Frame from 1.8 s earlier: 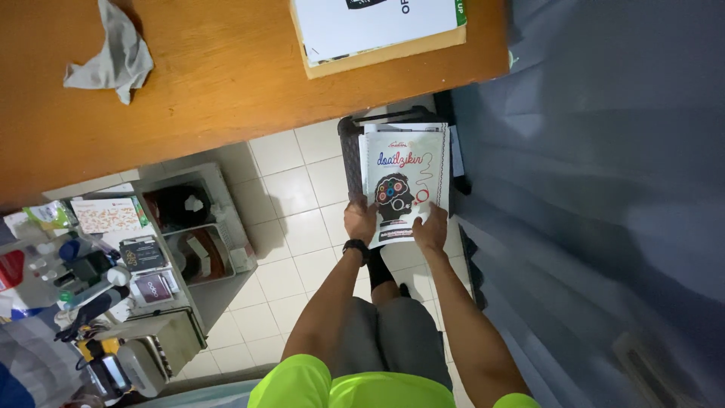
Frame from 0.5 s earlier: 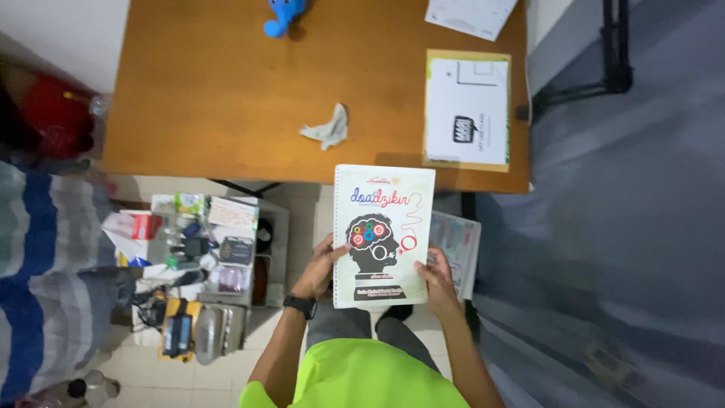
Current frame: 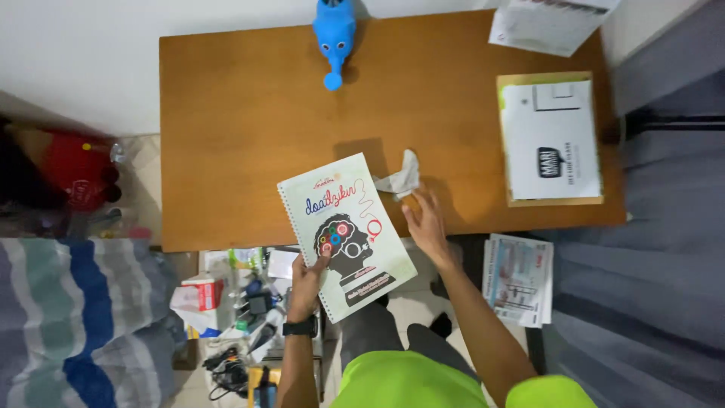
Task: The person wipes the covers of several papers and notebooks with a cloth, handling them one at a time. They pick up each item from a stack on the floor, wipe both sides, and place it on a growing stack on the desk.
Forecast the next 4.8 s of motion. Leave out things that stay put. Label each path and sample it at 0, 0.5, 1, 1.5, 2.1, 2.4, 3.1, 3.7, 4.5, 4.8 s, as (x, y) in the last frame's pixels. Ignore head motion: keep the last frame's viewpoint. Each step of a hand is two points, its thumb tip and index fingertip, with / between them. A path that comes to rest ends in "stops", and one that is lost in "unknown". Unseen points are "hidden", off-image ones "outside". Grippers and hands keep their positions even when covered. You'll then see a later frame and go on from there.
spiral notebook with doa dzikir cover and blue back: (347, 236) (336, 218) (400, 204) (441, 168) (391, 132) (382, 134) (354, 110) (410, 159) (370, 107) (383, 117)
small gray wiping cloth: (402, 178) (361, 194) (342, 164) (439, 98) (363, 167) (416, 99) (399, 154) (340, 100) (355, 164) (432, 75)
left hand: (333, 246)/(331, 246) (320, 228)/(318, 221) (369, 217)/(372, 206) (425, 178)/(422, 177) (339, 147)/(363, 150) (329, 149)/(356, 153) (309, 128)/(336, 133) (358, 148)/(371, 170) (316, 122)/(347, 130) (329, 120)/(360, 136)
right hand: (402, 205)/(412, 191) (359, 215)/(361, 195) (348, 191)/(354, 187) (442, 131)/(435, 103) (374, 206)/(359, 181) (414, 142)/(406, 115) (410, 176)/(393, 155) (365, 137)/(344, 109) (383, 184)/(365, 160) (436, 115)/(435, 73)

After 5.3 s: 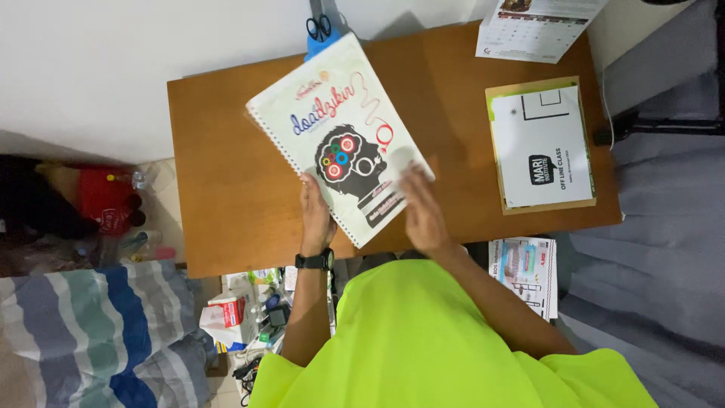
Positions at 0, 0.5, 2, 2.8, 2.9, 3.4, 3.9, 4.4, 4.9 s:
spiral notebook with doa dzikir cover and blue back: (341, 143) (398, 193) (398, 184) (403, 197) (400, 199) (415, 204) (396, 201) (389, 203) (370, 181)
small gray wiping cloth: (404, 164) (360, 166) (472, 138) (382, 122) (435, 103) (372, 113) (360, 165) (402, 130) (428, 144)
left hand: (301, 171)/(330, 161) (375, 203)/(379, 203) (372, 182)/(370, 185) (381, 197)/(380, 192) (376, 195)/(375, 196) (387, 208)/(392, 200) (375, 201)/(371, 200) (365, 200)/(362, 200) (351, 191)/(346, 193)
right hand: (410, 201)/(398, 175) (378, 186)/(354, 178) (469, 151)/(474, 130) (396, 162)/(383, 130) (426, 152)/(425, 115) (384, 161)/(369, 129) (378, 197)/(358, 175) (403, 172)/(399, 140) (417, 178)/(418, 153)

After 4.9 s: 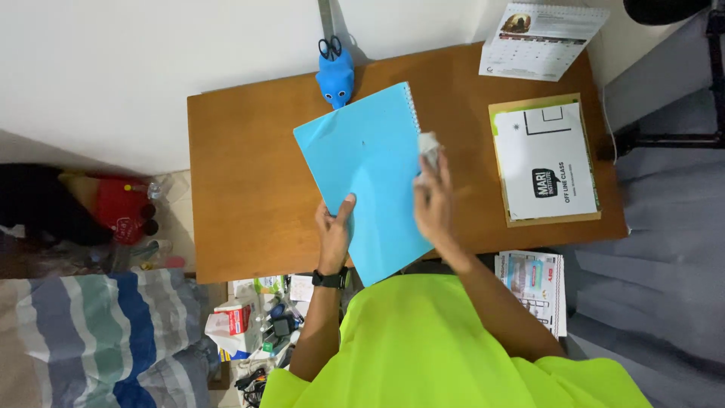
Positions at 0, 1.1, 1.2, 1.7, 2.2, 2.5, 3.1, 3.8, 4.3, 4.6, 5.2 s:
spiral notebook with doa dzikir cover and blue back: (372, 181) (331, 147) (325, 149) (334, 148) (359, 157) (381, 181) (365, 192) (373, 201) (388, 202) (381, 201) (406, 178)
small gray wiping cloth: (428, 148) (360, 190) (401, 157) (408, 139) (347, 181) (424, 140) (443, 178) (387, 177) (370, 163) (425, 147) (429, 185)
left hand: (353, 190)/(349, 193) (305, 171)/(325, 161) (303, 172)/(325, 162) (313, 173)/(332, 165) (334, 181)/(347, 175) (362, 189)/(371, 181) (356, 184)/(356, 184) (359, 196)/(367, 191) (363, 199)/(370, 194) (353, 207)/(358, 200) (360, 180)/(352, 167)
right hand: (418, 182)/(419, 157) (376, 222)/(359, 205) (400, 192)/(389, 180) (409, 175)/(407, 146) (358, 216)/(338, 201) (385, 164)/(372, 137) (420, 201)/(421, 178) (383, 184)/(382, 172) (380, 178)/(364, 166) (426, 145)/(422, 143) (407, 188)/(415, 180)

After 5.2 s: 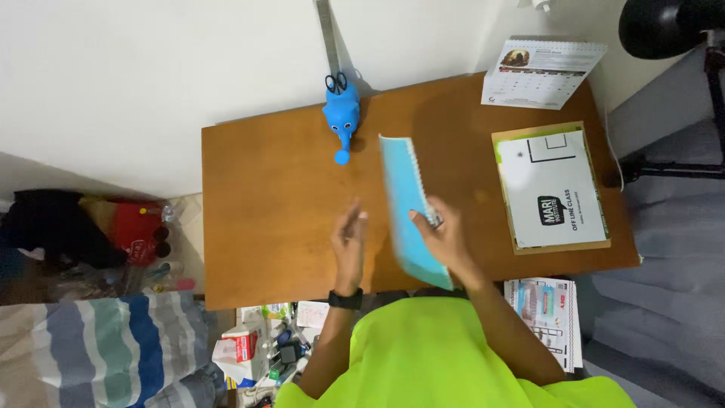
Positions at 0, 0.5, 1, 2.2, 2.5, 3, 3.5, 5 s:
spiral notebook with doa dzikir cover and blue back: (410, 211) (410, 204) (393, 211) (401, 223) (371, 196) (347, 192) (399, 235) (339, 190)
small gray wiping cloth: (433, 218) (376, 211) (461, 197) (399, 163) (383, 200) (388, 203) (369, 167) (411, 215)
left hand: (365, 213)/(358, 200) (363, 206)/(356, 194) (355, 206)/(356, 202) (372, 223)/(373, 221) (341, 203)/(343, 203) (323, 205)/(323, 200) (366, 227)/(369, 229) (302, 204)/(319, 196)
right hand: (411, 220)/(419, 212) (391, 240)/(365, 229) (435, 202)/(443, 183) (397, 198)/(388, 169) (381, 236)/(367, 211) (388, 244)/(374, 215) (358, 205)/(353, 178) (403, 218)/(408, 207)

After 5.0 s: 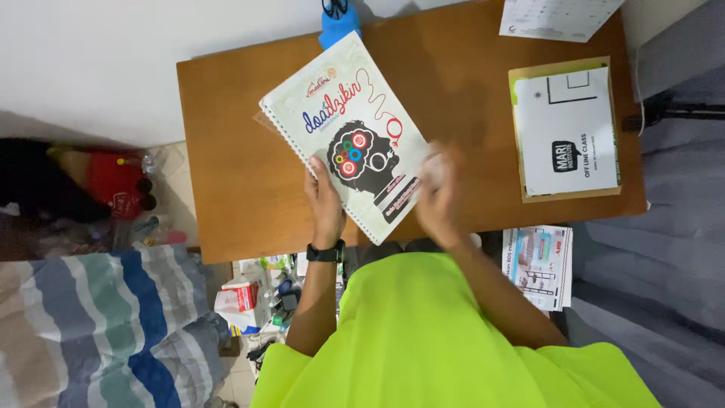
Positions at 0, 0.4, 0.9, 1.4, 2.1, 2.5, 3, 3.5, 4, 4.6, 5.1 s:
spiral notebook with doa dzikir cover and blue back: (350, 138) (357, 134) (375, 175) (376, 170) (467, 194) (502, 205) (513, 184) (539, 143) (534, 146) (526, 152) (534, 151)
small gray wiping cloth: (428, 165) (380, 168) (410, 128) (418, 171) stops
left hand: (309, 155)/(327, 145) (321, 159)/(337, 151) (339, 175)/(350, 191) (341, 167)/(348, 187) (519, 189)/(515, 197) (582, 206)/(580, 177) (547, 144)/(536, 135) (542, 113)/(537, 112) (530, 110)/(523, 103) (517, 119)/(513, 118) (535, 107)/(525, 100)
right hand: (424, 169)/(430, 156) (371, 206)/(366, 174) (399, 153)/(400, 125) (401, 177)/(409, 160) (576, 193)/(548, 171) (589, 194)/(592, 170) (601, 189)/(603, 178) (626, 134)/(635, 122) (608, 132)/(628, 114) (595, 90)/(611, 78) (601, 78)/(619, 51)

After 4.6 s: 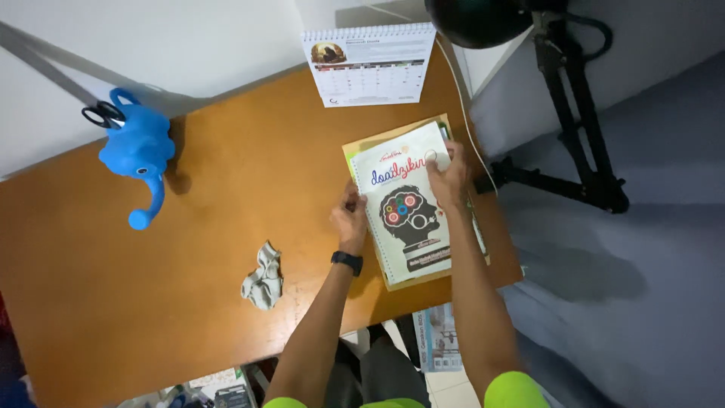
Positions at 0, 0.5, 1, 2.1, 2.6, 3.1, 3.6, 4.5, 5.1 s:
DIY brochure with blue edge: (442, 337) (442, 337) (442, 337) (442, 337) (442, 337) (453, 320) (461, 331) outside outside
left hand: (365, 196)/(361, 194) (366, 191)/(356, 183) (359, 222)/(354, 210) outside (437, 372)/(427, 352) (442, 363)/(433, 341) (444, 364)/(436, 343) outside outside
right hand: (429, 161)/(443, 145) (431, 147)/(436, 120) (421, 242)/(429, 228) outside (459, 362)/(472, 351) (453, 348)/(473, 339) (458, 352)/(490, 342) outside outside/(298, 398)

